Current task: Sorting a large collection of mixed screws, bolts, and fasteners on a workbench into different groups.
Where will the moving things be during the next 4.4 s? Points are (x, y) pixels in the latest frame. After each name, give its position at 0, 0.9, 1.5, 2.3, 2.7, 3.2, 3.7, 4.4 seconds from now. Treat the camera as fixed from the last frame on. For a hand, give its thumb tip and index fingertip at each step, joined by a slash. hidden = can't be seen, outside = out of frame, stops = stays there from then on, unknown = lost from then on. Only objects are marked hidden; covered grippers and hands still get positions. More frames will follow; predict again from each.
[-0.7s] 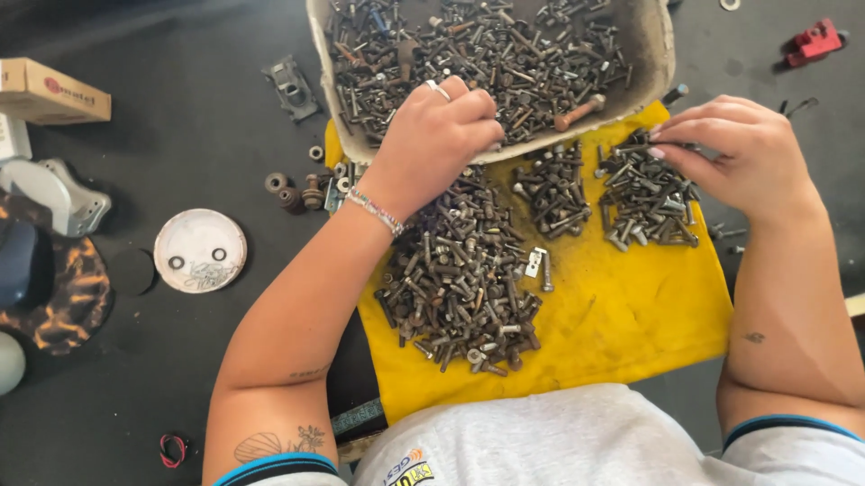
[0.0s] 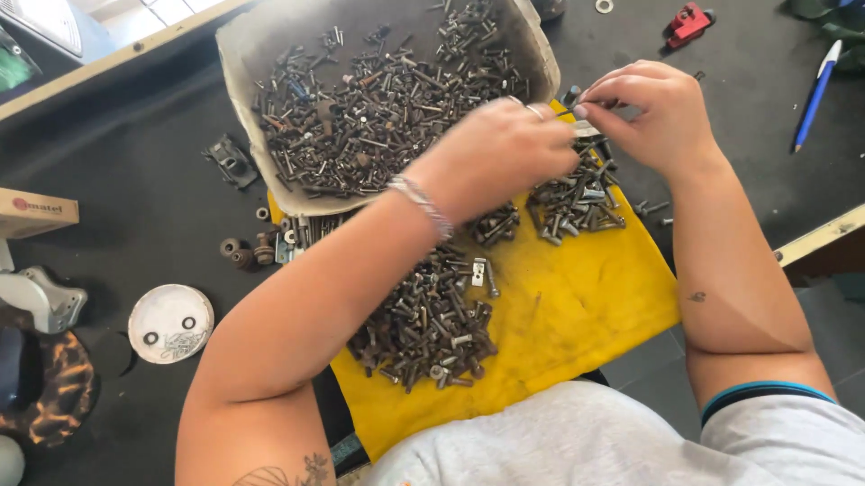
thin dark screw: hidden hidden hidden (524, 187) (510, 200) stops
left hand: (538, 168)/(548, 171) (336, 148)/(336, 137) (335, 148)/(335, 136) (335, 148)/(335, 137) (332, 145)/(332, 134) (336, 144)/(326, 141) (377, 150)/(370, 149) (398, 148)/(406, 142)
right hand: (578, 105)/(586, 105) (541, 200)/(534, 191) (560, 197)/(549, 192) (531, 187)/(529, 180) (512, 195)/(510, 185) (531, 171)/(532, 163) (516, 198)/(521, 188) (524, 171)/(531, 166)

